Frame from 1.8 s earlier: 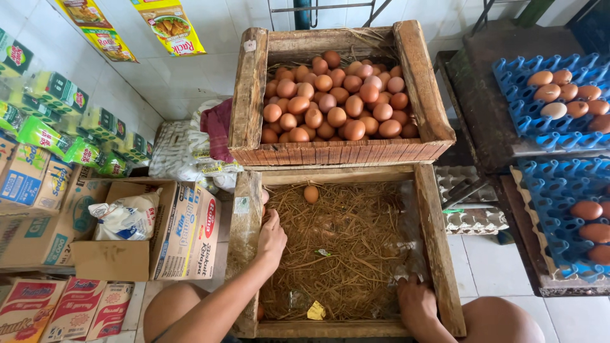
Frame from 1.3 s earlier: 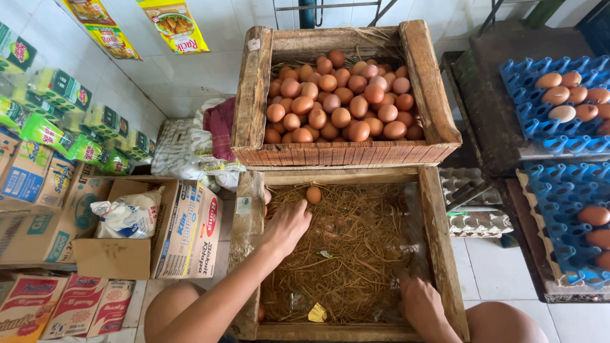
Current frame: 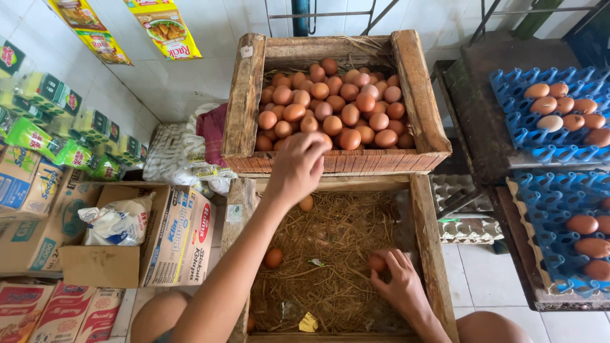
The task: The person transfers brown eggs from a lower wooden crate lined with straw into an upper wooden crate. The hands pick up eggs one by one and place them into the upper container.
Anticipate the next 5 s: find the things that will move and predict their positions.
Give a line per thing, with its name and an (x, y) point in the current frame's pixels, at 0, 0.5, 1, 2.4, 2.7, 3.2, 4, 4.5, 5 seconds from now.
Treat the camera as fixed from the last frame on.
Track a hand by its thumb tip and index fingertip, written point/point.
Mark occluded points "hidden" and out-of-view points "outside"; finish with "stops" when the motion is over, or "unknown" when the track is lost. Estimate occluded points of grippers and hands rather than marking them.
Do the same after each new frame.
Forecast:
brown egg: (377, 261) (380, 203) (348, 98) (337, 98) stops
brown egg: (274, 257) (256, 267) hidden (271, 153) (281, 133) (295, 108) (295, 116) stops
brown egg: hidden hidden hidden hidden hidden hidden (273, 291) (347, 244) (353, 240)
left hand: (321, 155)/(326, 147) (299, 266)/(302, 259) (283, 269)/(295, 254) (272, 164)/(281, 148) (278, 143)/(287, 132) (289, 121)/(295, 110) (296, 130)/(298, 109) (288, 233)/(291, 229) (268, 261)/(263, 262)
right hand: (375, 272)/(375, 255) (377, 214)/(379, 194) (345, 106)/(343, 90) (262, 288)/(253, 264) (247, 328)/(239, 288) (250, 323)/(233, 298) (266, 302)/(264, 292) (338, 256)/(338, 237) (349, 250)/(347, 231)

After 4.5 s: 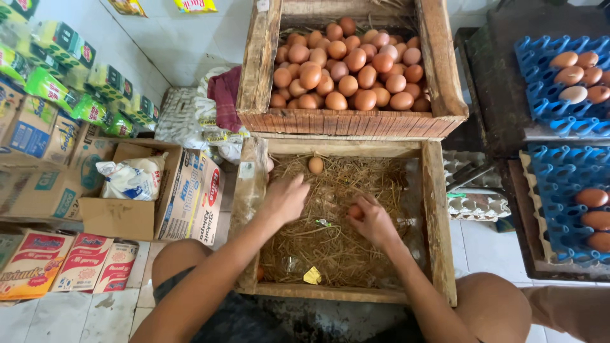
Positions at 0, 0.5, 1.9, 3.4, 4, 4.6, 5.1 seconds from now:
brown egg: (356, 211) (362, 208) (371, 207) stops
left hand: (300, 198)/(303, 194) (277, 226)/(272, 227) (297, 223)/(309, 201) (279, 228)/(279, 219) (280, 229)/(284, 217) (301, 182)/(316, 159) (339, 70)/(337, 64)
right hand: (346, 222)/(348, 204) (357, 217)/(356, 199) (368, 218)/(370, 200) stops

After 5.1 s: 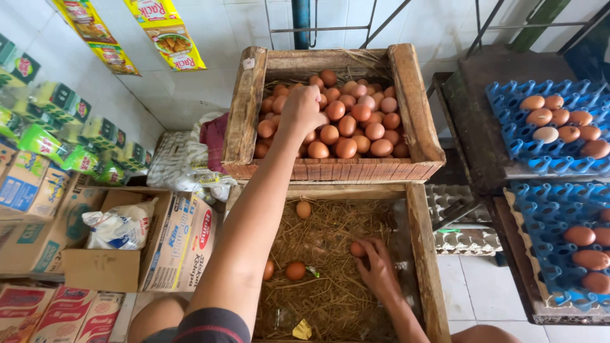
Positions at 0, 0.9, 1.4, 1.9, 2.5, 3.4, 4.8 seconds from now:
brown egg: (357, 249) (357, 251) (357, 246) (374, 150) (379, 102) stops
brown egg: (295, 272) (295, 272) (293, 269) hidden hidden hidden (298, 86)
pale brown egg: (319, 99) (309, 110) stops
left hand: (318, 116)/(316, 110) (331, 197)/(333, 197) (285, 277)/(302, 262) (291, 284)/(305, 268) (294, 283)/(306, 268) (302, 283)/(305, 273) (289, 91)/(304, 87)
right hand: (358, 260)/(358, 241) (356, 260)/(355, 242) (354, 255)/(358, 239) (370, 161)/(379, 145) (379, 115)/(381, 94) (374, 130)/(369, 116) (346, 257)/(339, 247)

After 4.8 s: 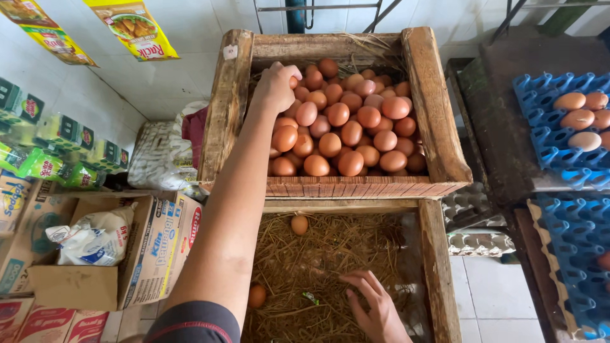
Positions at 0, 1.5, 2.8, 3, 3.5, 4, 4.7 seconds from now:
brown egg: (255, 295) (256, 298) (257, 295) (258, 293) (261, 287) (270, 286) (331, 256)
left hand: (280, 87)/(299, 81) (262, 331)/(263, 335) (264, 336)/(261, 337) (260, 335)/(263, 337) outside outside (286, 339)/(285, 333)
right hand: (348, 291)/(340, 278) (258, 302)/(251, 304) (254, 304)/(249, 291) (262, 304)/(251, 290) (261, 302)/(254, 283) (266, 306)/(262, 283) (326, 273)/(323, 250)

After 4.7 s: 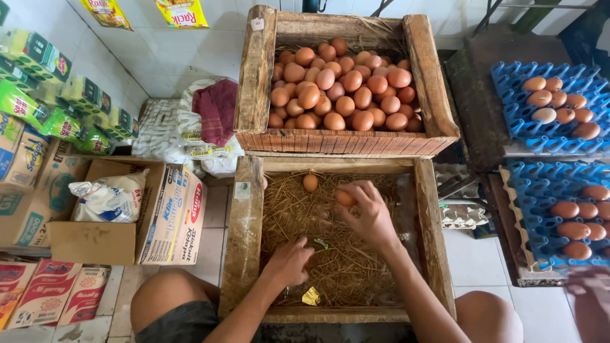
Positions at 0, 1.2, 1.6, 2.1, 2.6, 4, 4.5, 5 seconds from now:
brown egg: (345, 197) (387, 97) (379, 94) (381, 100) stops
left hand: (301, 274)/(301, 268) (302, 274)/(305, 260) stops
right hand: (342, 209)/(341, 188) (383, 109)/(385, 85) (376, 106)/(378, 84) (379, 111)/(382, 89) (382, 154)/(381, 138) (261, 283)/(249, 272) (254, 287)/(251, 286) (261, 281)/(248, 265)

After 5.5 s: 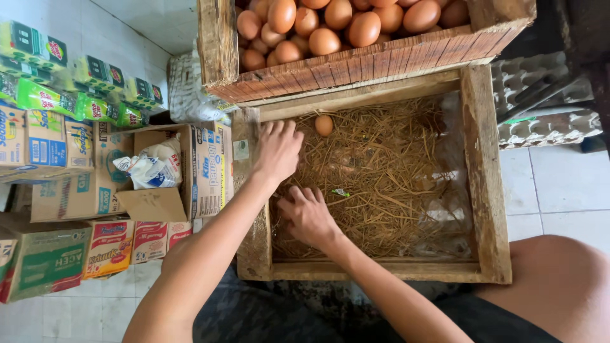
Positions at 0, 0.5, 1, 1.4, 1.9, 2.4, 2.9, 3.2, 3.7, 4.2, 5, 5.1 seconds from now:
light brown egg: hidden (317, 183) (326, 174) (346, 143) outside outside outside outside stops
brown egg: hidden hidden hidden hidden hidden hidden hidden hidden (265, 32) outside outside outside
left hand: (291, 148)/(295, 138) (276, 142)/(277, 138) (293, 155)/(304, 142) (315, 180)/(320, 163) (322, 184)/(326, 165) (320, 185)/(327, 164) (322, 188)/(328, 166) (322, 184)/(328, 163) (283, 63)/(293, 23) outside outside outside
right hand: (290, 227)/(283, 207) (320, 198)/(315, 180) (328, 188)/(324, 168) (343, 155)/(343, 134) outside outside outside outside (349, 122)/(336, 110) (344, 173)/(333, 165) (352, 162)/(344, 152) (352, 163)/(344, 151)

